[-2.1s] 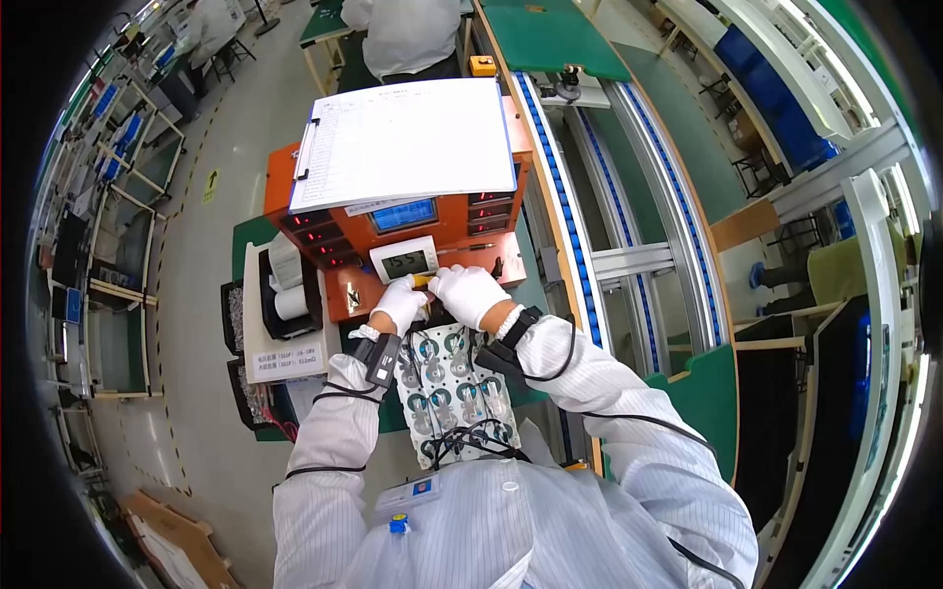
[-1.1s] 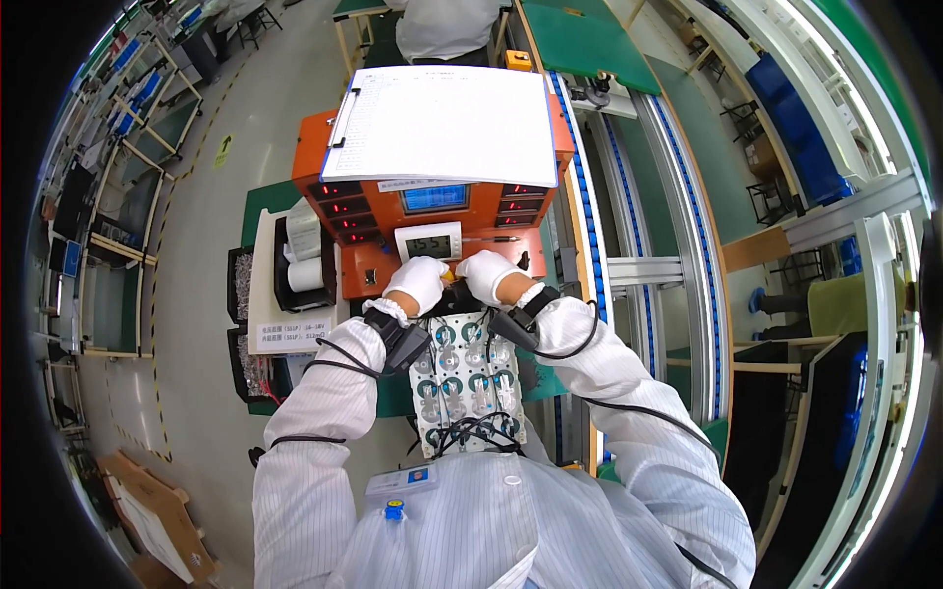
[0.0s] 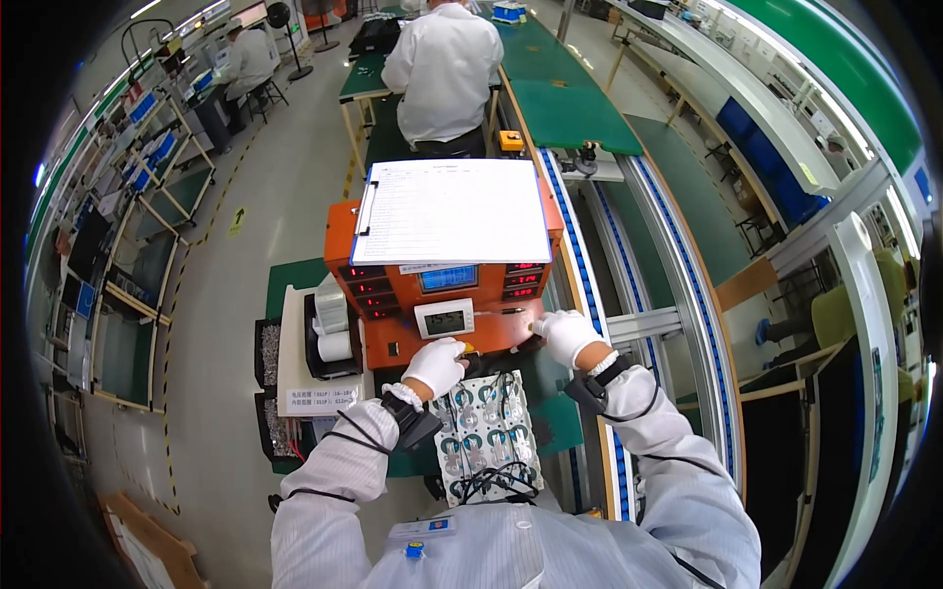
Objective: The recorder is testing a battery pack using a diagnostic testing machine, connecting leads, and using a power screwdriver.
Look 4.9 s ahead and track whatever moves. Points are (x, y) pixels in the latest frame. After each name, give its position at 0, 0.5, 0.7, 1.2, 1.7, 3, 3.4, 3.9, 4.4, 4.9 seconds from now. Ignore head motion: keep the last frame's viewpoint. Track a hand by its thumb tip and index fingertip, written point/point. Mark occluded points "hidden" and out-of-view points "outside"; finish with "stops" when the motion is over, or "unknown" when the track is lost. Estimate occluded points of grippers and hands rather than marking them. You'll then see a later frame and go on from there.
left hand: (462, 363)/(459, 354) (447, 374)/(443, 369) (407, 373)/(409, 366) (441, 359)/(447, 344) (437, 361)/(444, 348) (440, 361)/(444, 355) (437, 363)/(439, 358) (425, 393)/(421, 390) (433, 442)/(425, 425) (436, 445)/(426, 424)
right hand: (550, 338)/(541, 333) (464, 368)/(461, 358) (464, 370)/(455, 361) (457, 352)/(459, 350) (467, 350)/(469, 348) (462, 354)/(467, 352) (458, 353)/(463, 353) (482, 359)/(483, 350) (466, 217)/(453, 203) (472, 208)/(468, 201)

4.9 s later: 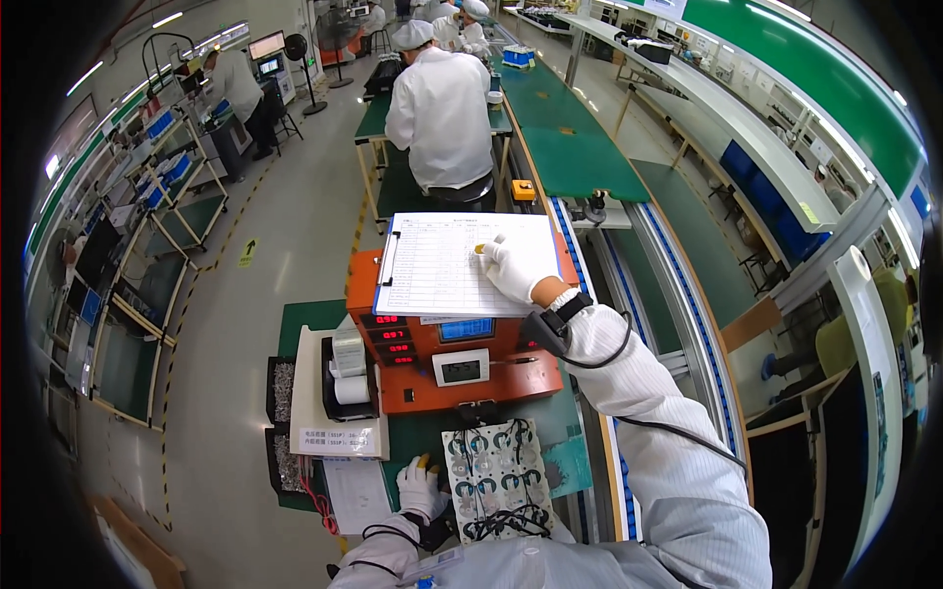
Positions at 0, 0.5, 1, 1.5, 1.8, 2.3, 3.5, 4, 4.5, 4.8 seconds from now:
right hand: (490, 262)/(486, 253) (486, 258)/(480, 250) (483, 271)/(475, 257) (485, 279)/(472, 266) (491, 281)/(478, 268) (493, 280)/(481, 266) (495, 280)/(482, 266) (493, 275)/(481, 263) (500, 271)/(490, 253) (522, 295)/(520, 260)

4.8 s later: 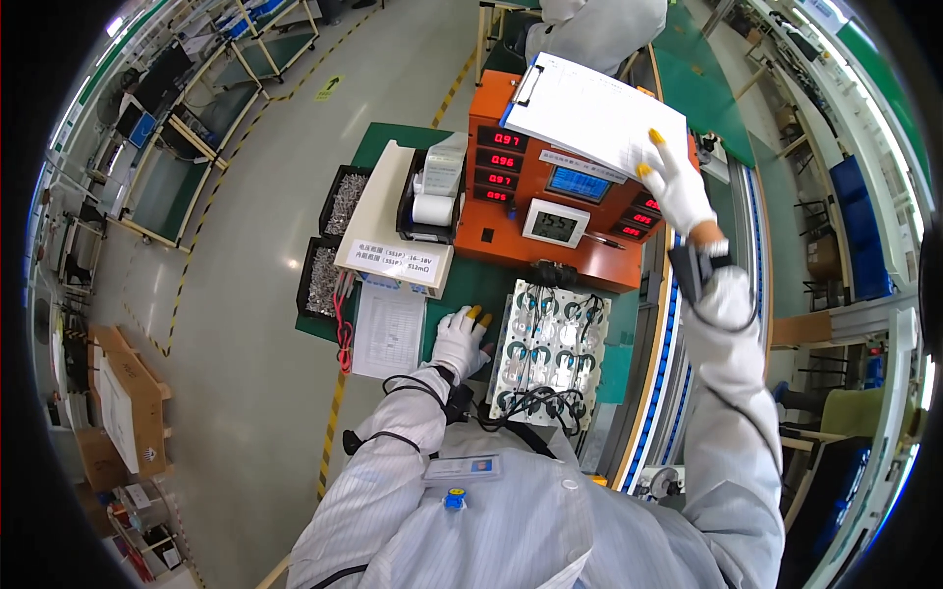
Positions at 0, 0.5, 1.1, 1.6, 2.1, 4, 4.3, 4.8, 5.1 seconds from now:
left hand: (489, 348)/(486, 317) (479, 381)/(483, 354) (435, 373)/(424, 336) (431, 374)/(427, 340) (435, 357)/(431, 330) (469, 350)/(465, 347) (453, 374)/(451, 368) (415, 495)/(416, 492) (418, 513)/(419, 509)
right hand: (648, 171)/(655, 139) (598, 432)/(611, 422) (571, 428)/(583, 421) (562, 429)/(574, 419) (580, 408)/(586, 405) (597, 362)/(600, 361) (576, 290)/(580, 283) (458, 199)/(456, 182) (330, 280)/(322, 267)

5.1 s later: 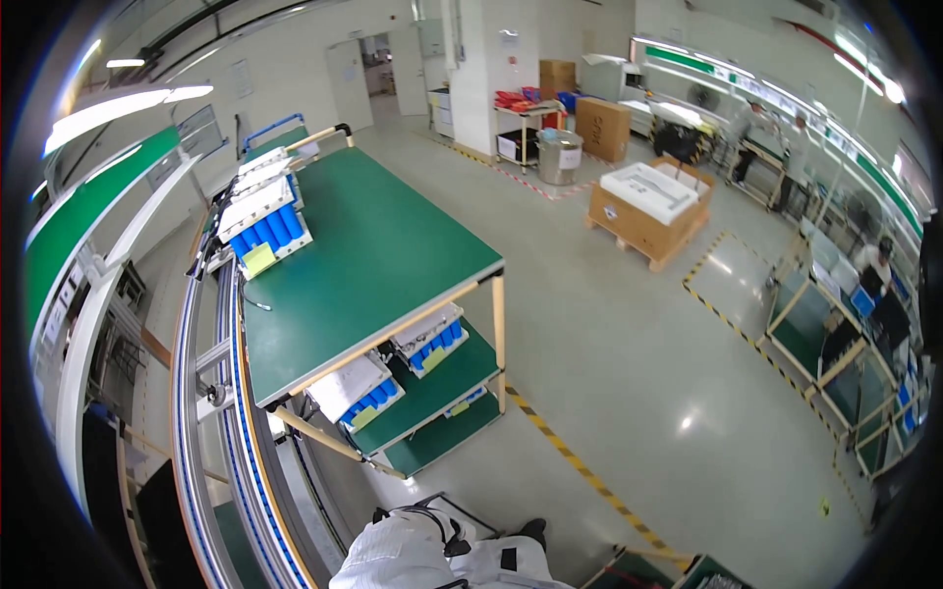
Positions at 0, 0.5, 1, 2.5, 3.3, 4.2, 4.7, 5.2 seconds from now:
left hand: (478, 540)/(477, 536) (525, 364)/(522, 358) (336, 333)/(313, 320) (560, 433)/(553, 415) outside outside outside outside
right hand: outside (654, 393)/(657, 394) (487, 245)/(485, 231) (639, 475)/(646, 475) unknown

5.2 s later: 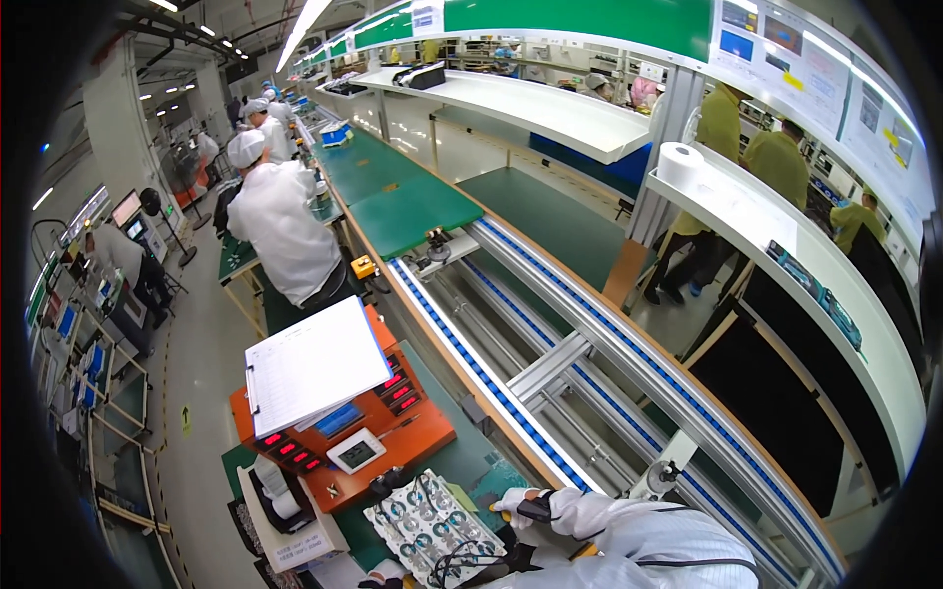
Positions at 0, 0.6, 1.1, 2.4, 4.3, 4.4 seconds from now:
left hand: (414, 566)/(412, 569) (409, 549)/(410, 545) (410, 555)/(411, 559) stops

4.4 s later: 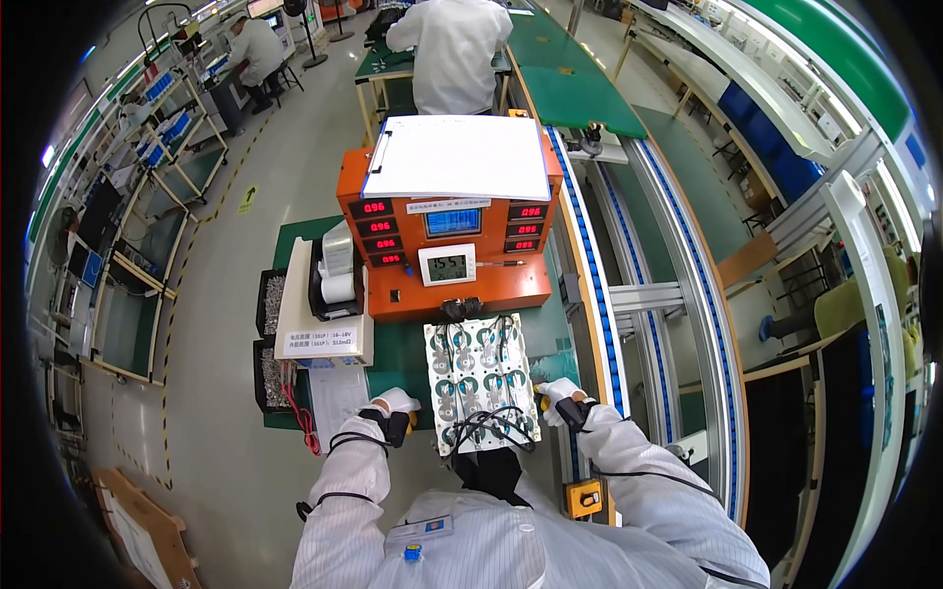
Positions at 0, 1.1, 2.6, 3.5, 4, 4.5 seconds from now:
left hand: (420, 411)/(410, 412) (401, 320)/(399, 326) unknown

